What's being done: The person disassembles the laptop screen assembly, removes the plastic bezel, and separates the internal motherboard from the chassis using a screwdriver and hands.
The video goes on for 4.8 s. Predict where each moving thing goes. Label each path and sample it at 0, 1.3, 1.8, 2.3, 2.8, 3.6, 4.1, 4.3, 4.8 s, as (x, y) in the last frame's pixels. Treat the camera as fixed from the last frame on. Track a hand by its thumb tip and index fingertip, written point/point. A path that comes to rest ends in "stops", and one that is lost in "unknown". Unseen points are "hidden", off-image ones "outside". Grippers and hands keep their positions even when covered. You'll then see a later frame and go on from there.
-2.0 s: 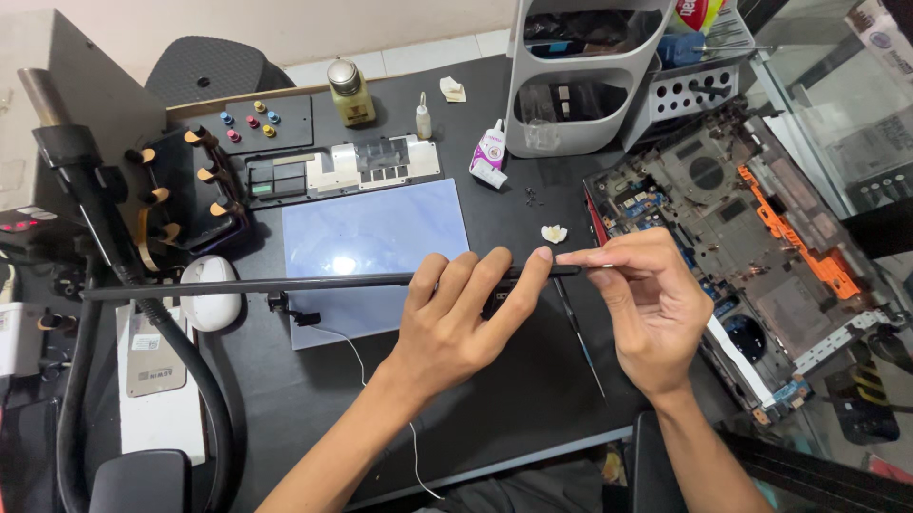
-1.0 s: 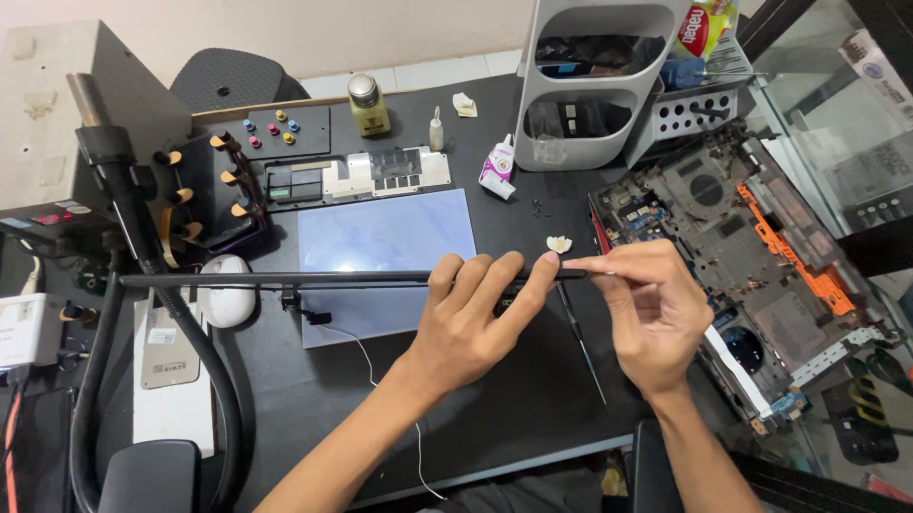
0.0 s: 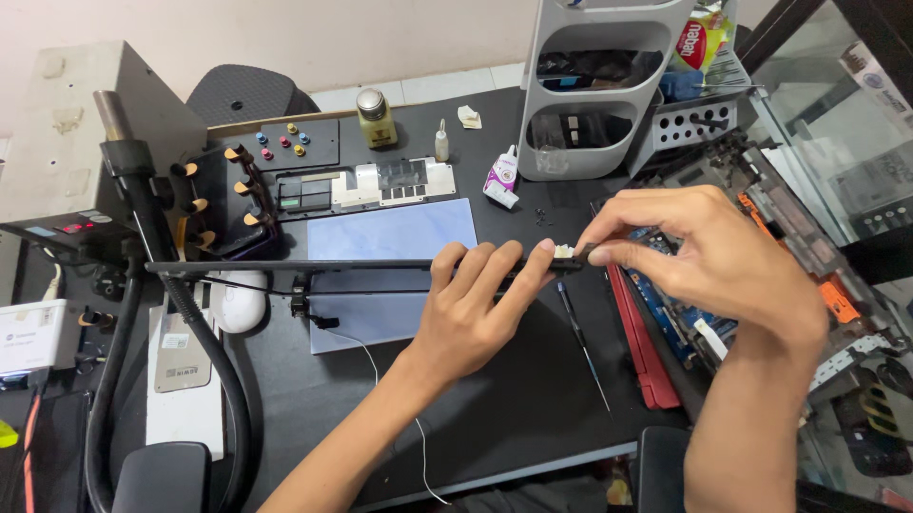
laptop screen panel with lid: (365, 271) (377, 280) (370, 282) (369, 286) (371, 288) (365, 294) (365, 295) (369, 297) (366, 304)
black plastic Acer screen bezel: (365, 272) (377, 280) (370, 282) (369, 286) (371, 288) (365, 294) (365, 295) (369, 297) (366, 304)
small thin metal pry blade: (586, 252) (493, 248) (470, 249) (460, 262) (464, 250) (402, 259) (397, 258) (374, 261) (350, 265)
left hand: (540, 279)/(543, 244) (453, 269)/(436, 235) (454, 273)/(436, 236) (432, 282)/(399, 252) (433, 281)/(402, 252) (375, 285)/(334, 253) (374, 283)/(334, 250) (374, 284)/(332, 249) (367, 290)/(314, 244)
right hand: (596, 258)/(589, 240) (507, 257)/(498, 235) (485, 258)/(478, 233) (477, 270)/(471, 254) (474, 260)/(470, 242) (419, 270)/(414, 247) (411, 270)/(406, 246) (394, 272)/(384, 249) (366, 274)/(358, 251)

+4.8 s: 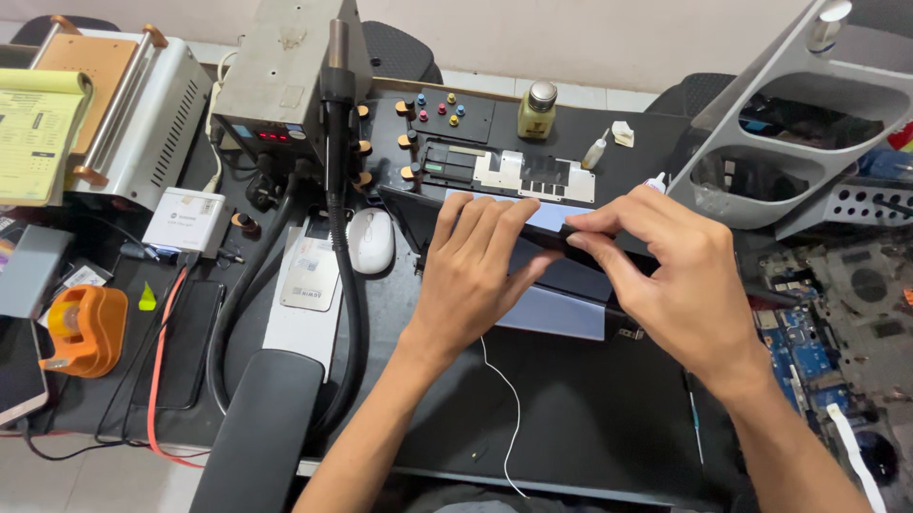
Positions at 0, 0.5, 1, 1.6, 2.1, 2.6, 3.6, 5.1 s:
laptop screen panel with lid: (559, 271) (559, 271) (539, 268) (532, 270) (523, 269) (512, 268) (514, 266) (525, 267)
black plastic Acer screen bezel: (559, 271) (559, 271) (539, 268) (532, 270) (523, 269) (512, 268) (514, 266) (525, 267)
small thin metal pry blade: (566, 229) (565, 228) (569, 229) (562, 238) (523, 221) (479, 211) (474, 208) (423, 200)
left hand: (545, 259)/(528, 201) (545, 259)/(525, 207) (484, 241)/(454, 192) (477, 239)/(445, 190) (475, 241)/(441, 189) (455, 234)/(376, 171) (449, 227)/(384, 172) (448, 229)/(380, 169)
right hand: (579, 243)/(581, 219) (575, 239)/(573, 230) (581, 240)/(582, 222) (575, 250)/(574, 227) (534, 235)/(529, 209) (490, 224)/(491, 200) (488, 215)/(494, 204) (439, 210)/(446, 199)

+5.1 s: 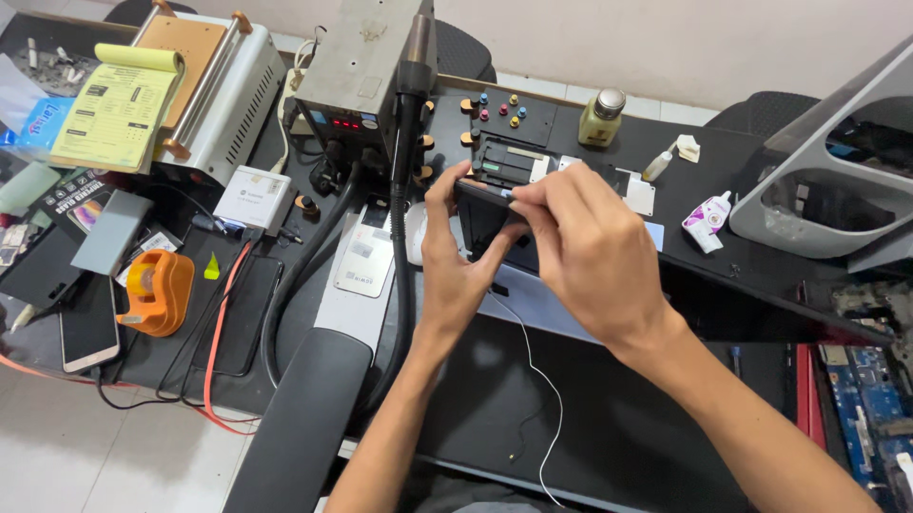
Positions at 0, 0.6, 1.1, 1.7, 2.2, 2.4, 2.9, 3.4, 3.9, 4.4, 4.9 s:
laptop screen panel with lid: (599, 271) (612, 273) (646, 252) (705, 259) (679, 258) (679, 259) (663, 252) (657, 247) (657, 248) (635, 247) (627, 247)
black plastic Acer screen bezel: (599, 271) (612, 273) (646, 252) (705, 259) (679, 258) (679, 259) (663, 252) (657, 247) (657, 248) (635, 247) (627, 247)
small thin metal pry blade: (509, 195) (733, 255) outside (866, 313) (845, 299) (849, 298) (838, 301) (833, 303) (821, 308) (779, 316) hidden
left hand: (518, 228)/(464, 163) (523, 232)/(498, 174) (640, 259)/(647, 204) (820, 311)/(912, 286) (814, 301)/(897, 289) (813, 303)/(896, 292) (817, 303)/(893, 288) (813, 300)/(890, 288) (807, 304)/(887, 285) (821, 310)/(892, 277) (813, 310)/(895, 277)
right hand: (523, 206)/(533, 196) (544, 205)/(550, 192) outside (866, 321)/(877, 310) (849, 308)/(856, 298) (852, 308)/(859, 298) (831, 306)/(835, 299) (820, 307)/(826, 301) (812, 315)/(822, 306) (773, 321)/(776, 314) (758, 332)/(760, 303)

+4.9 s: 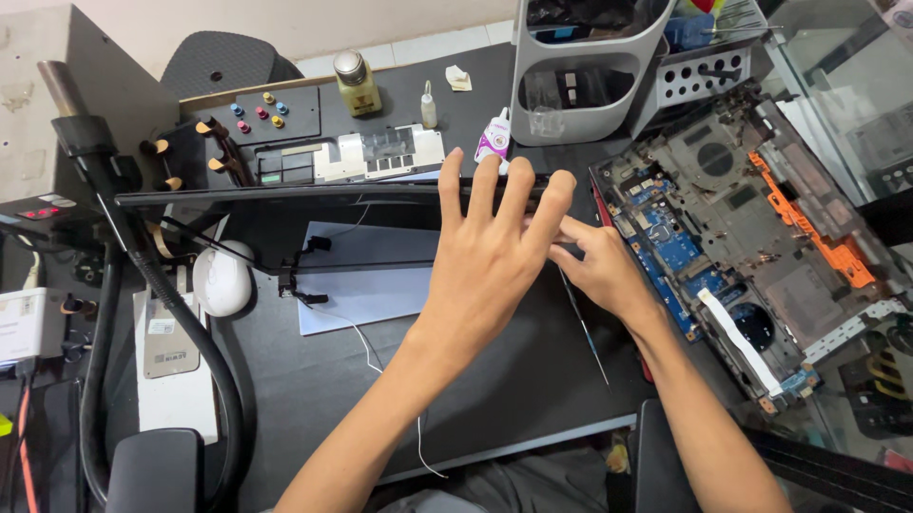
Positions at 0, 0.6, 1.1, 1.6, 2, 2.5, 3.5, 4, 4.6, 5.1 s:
laptop screen panel with lid: (365, 231) (367, 232) (369, 232) (373, 231) (370, 231) (379, 242) (393, 242) (399, 296) (409, 278) (399, 279)
black plastic Acer screen bezel: (365, 231) (367, 232) (369, 232) (373, 231) (370, 231) (379, 242) (393, 242) (399, 296) (409, 278) (399, 276)
left hand: (530, 226)/(560, 171) (529, 228)/(559, 174) (533, 228)/(557, 173) (532, 228)/(559, 178) (532, 232)/(561, 176) (522, 228)/(560, 186) (348, 201)/(287, 182) (369, 234)/(329, 214) (389, 213)/(349, 197) (481, 321)/(468, 290)
right hand: (546, 247)/(539, 218) (539, 252)/(529, 223) (536, 257)/(527, 222) (534, 246)/(522, 228) (543, 269)/(533, 227) (526, 268)/(533, 221) (525, 258)/(542, 251) (513, 297)/(533, 285) (514, 283)/(535, 274) (514, 275)/(533, 268)

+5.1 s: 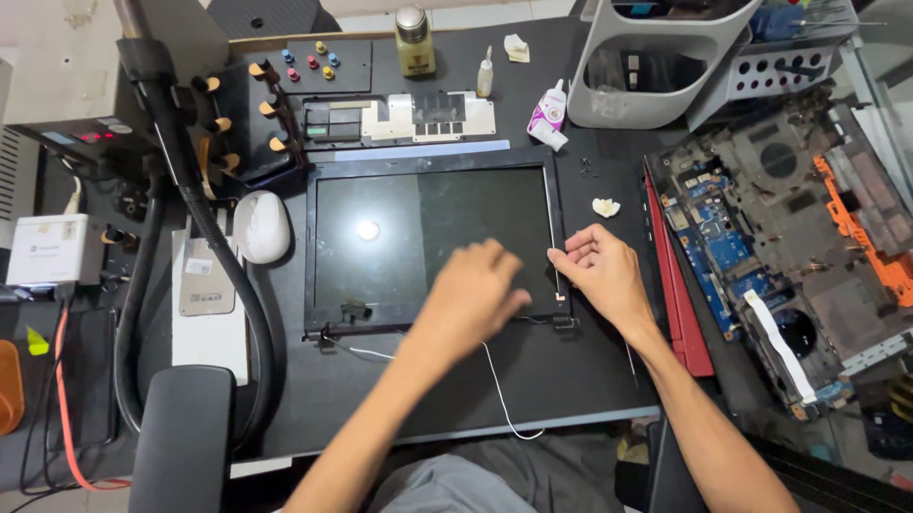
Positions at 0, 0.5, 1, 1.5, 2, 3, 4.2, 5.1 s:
left hand: (517, 296)/(508, 264) (532, 325)/(543, 296) (533, 323)/(543, 290) (506, 331)/(523, 285) (507, 327)/(517, 291) (530, 323)/(524, 291) (372, 335)/(377, 295) (369, 343)/(365, 314)
right hand: (551, 254)/(570, 251) (554, 252)/(571, 248) (554, 251)/(571, 248) (556, 254)/(572, 249) (555, 256)/(577, 249) (561, 257)/(579, 246) (557, 246)/(574, 237) (588, 259)/(588, 243)

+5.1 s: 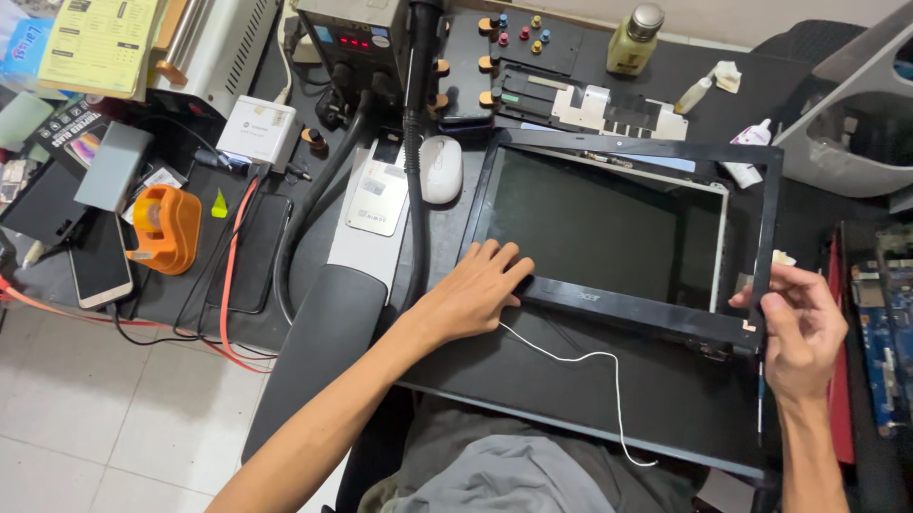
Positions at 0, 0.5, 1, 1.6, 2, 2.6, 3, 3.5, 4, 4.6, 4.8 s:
black plastic Acer screen bezel: (616, 231) (619, 228) (625, 222) (620, 227) (608, 232) (615, 230) (616, 228) (628, 228) (640, 224) (618, 212) (620, 208)
left hand: (512, 301)/(523, 273) (513, 302)/(532, 273) (511, 305)/(527, 272) (511, 306)/(530, 274) (512, 306)/(525, 272) (455, 296)/(488, 258) (466, 300)/(482, 271) (465, 306)/(489, 264) (468, 306)/(490, 265) (463, 273)/(515, 248) (461, 259)/(529, 220)
right hand: (768, 297)/(769, 282) (773, 309)/(773, 272) (804, 340)/(791, 264) (772, 311)/(775, 269) (740, 305)/(747, 274) (746, 300)/(753, 276) (750, 295)/(754, 279) (764, 304)/(769, 296) (780, 312)/(790, 293) (766, 302)/(770, 272) (757, 298)/(758, 270)

